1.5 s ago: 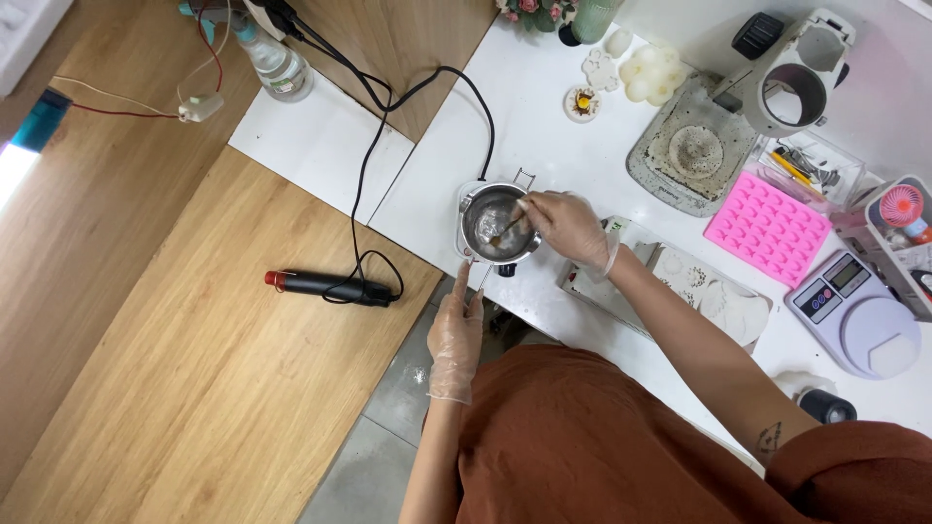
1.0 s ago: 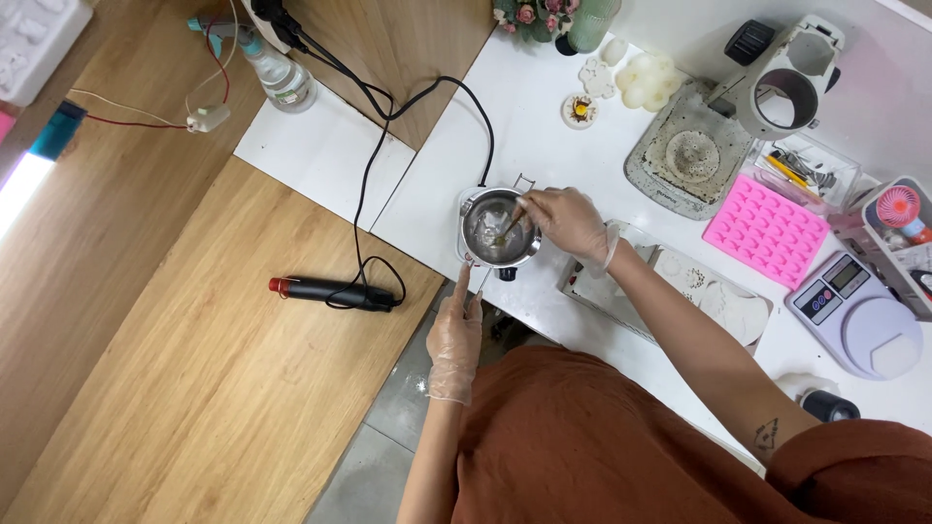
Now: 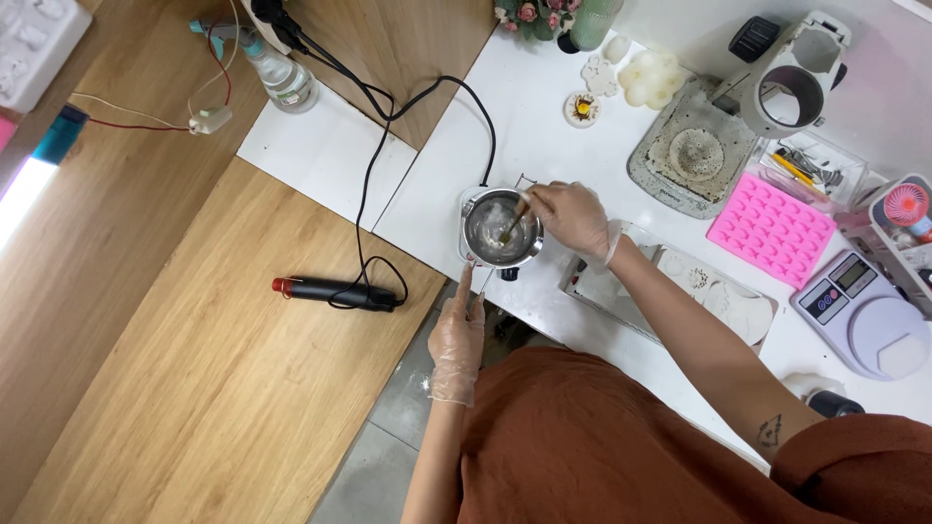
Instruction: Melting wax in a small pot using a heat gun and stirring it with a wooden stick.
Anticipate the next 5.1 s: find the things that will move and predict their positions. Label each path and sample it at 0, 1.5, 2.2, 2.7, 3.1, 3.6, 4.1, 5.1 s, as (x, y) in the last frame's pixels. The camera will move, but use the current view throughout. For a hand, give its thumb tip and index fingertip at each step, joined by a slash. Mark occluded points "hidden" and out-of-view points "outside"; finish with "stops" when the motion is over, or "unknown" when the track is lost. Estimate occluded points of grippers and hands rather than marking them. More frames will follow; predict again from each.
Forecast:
small steel melting pot: (501, 227) (503, 226) (504, 221) (516, 223) (514, 225) stops
thin stirring stick: (515, 221) (524, 204) (518, 214) (532, 223) stops
left hand: (481, 302)/(468, 264) (481, 295)/(469, 257) (487, 292)/(474, 255) (501, 293)/(492, 258) (495, 292)/(484, 257) (505, 292)/(488, 259) stops
right hand: (524, 201)/(522, 214) (531, 186)/(529, 203) (521, 213)/(520, 210) (533, 216)/(533, 206) (546, 206)/(544, 206) (535, 217)/(537, 208) (535, 210)/(541, 206) (535, 216)/(538, 214)

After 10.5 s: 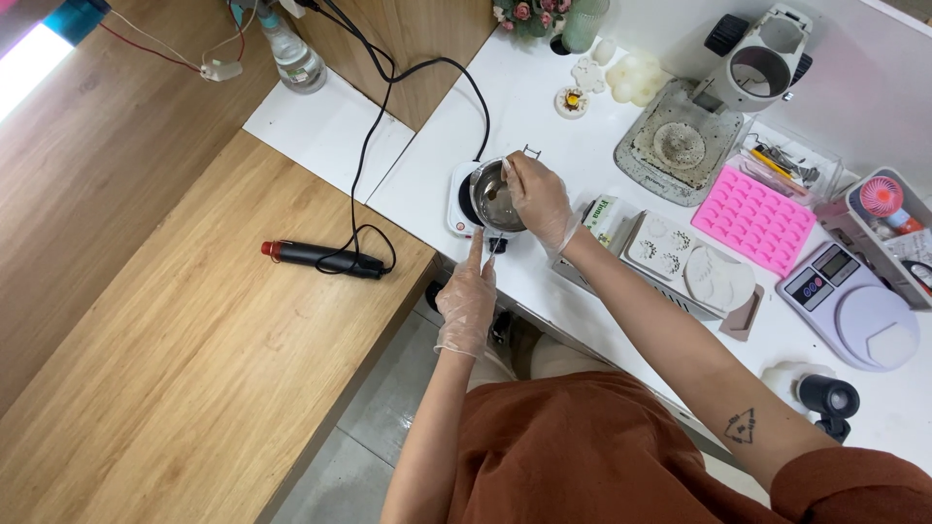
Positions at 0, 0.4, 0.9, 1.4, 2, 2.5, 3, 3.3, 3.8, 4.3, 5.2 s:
thin stirring stick: (504, 180) (503, 188) (517, 203) (521, 194) (524, 192) (517, 197) (518, 196) (525, 189) stops
right hand: (508, 164)/(510, 167) (510, 176)/(511, 176) (519, 185)/(522, 191) (521, 178)/(524, 181) (527, 177)/(531, 182) (517, 182)/(520, 186) (516, 185)/(519, 185) (526, 175)/(531, 178) stops

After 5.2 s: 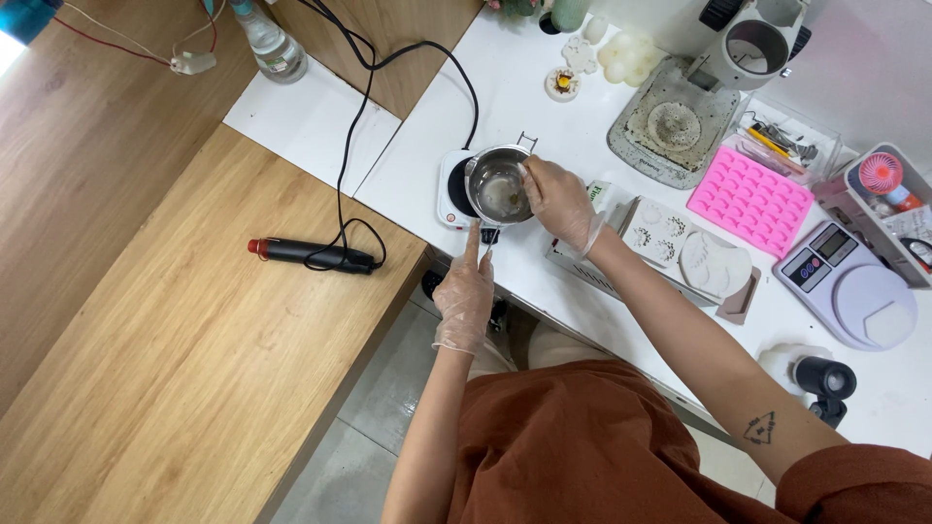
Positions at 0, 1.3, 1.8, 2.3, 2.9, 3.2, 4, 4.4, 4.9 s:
small steel melting pot: (501, 186) (500, 184) (484, 181) stops
thin stirring stick: (520, 182) (517, 174) (501, 161) (497, 171) (499, 172) (495, 177) (489, 180) (484, 183) (477, 184)
left hand: (490, 256)/(473, 219) (484, 252)/(470, 216) (474, 252)/(455, 217) stops
right hand: (523, 169)/(529, 169) (516, 167)/(520, 168) (508, 139)/(514, 143) (502, 156)/(504, 153) (497, 165)/(501, 164) (493, 165)/(497, 164) (487, 169)/(495, 172) (484, 170)/(491, 168) (483, 175)/(487, 174)

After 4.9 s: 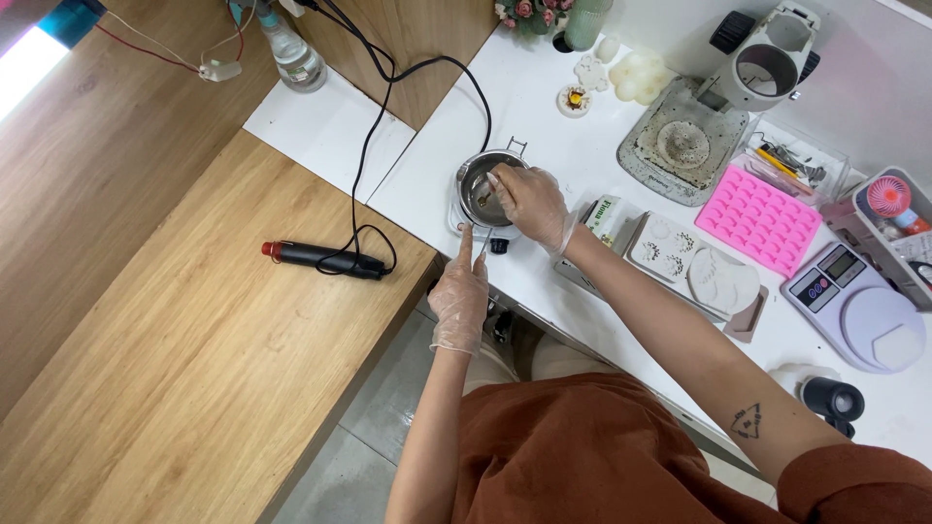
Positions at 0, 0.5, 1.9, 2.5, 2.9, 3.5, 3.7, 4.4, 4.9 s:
thin stirring stick: (488, 191) (486, 190) (504, 182) (507, 187) (519, 175) (521, 172) (516, 166) stops
right hand: (493, 182)/(497, 181) (489, 181)/(493, 179) (512, 155)/(513, 166) (509, 173)/(513, 173) (518, 160)/(520, 164) (521, 162)/(523, 165) (518, 157)/(522, 163) (528, 149)/(531, 160) (521, 153)/(521, 160)

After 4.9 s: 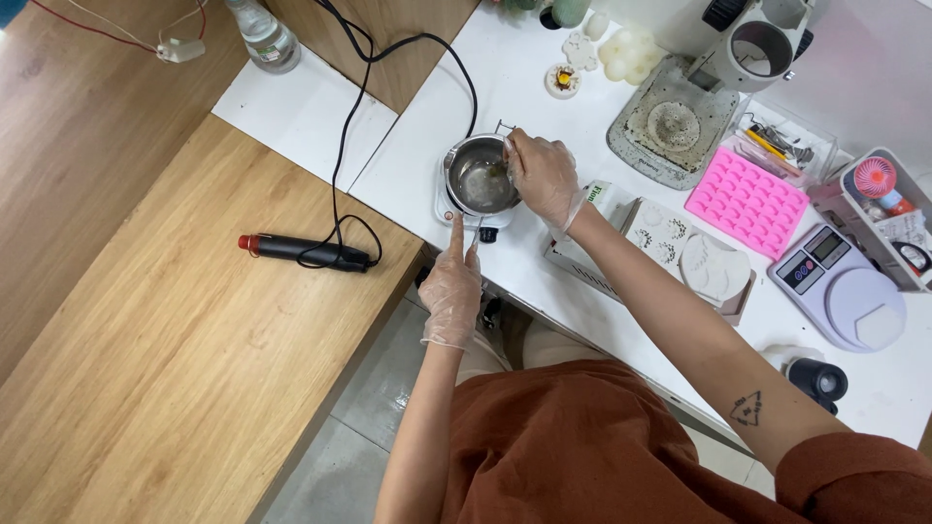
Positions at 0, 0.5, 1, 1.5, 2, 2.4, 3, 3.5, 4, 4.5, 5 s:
thin stirring stick: (504, 160) (507, 166) (509, 173) (507, 175) (504, 177) (499, 172) (485, 175) (499, 158) (493, 159) (483, 169) (485, 176)
right hand: (512, 141)/(512, 148) (508, 148)/(513, 155) (509, 152)/(513, 161) (510, 153)/(514, 155) (510, 156)/(512, 158) (498, 158)/(503, 159) (486, 166)/(491, 164) (508, 138)/(511, 149) (512, 127)/(508, 149) (497, 130)/(494, 150) (483, 144)/(486, 161)

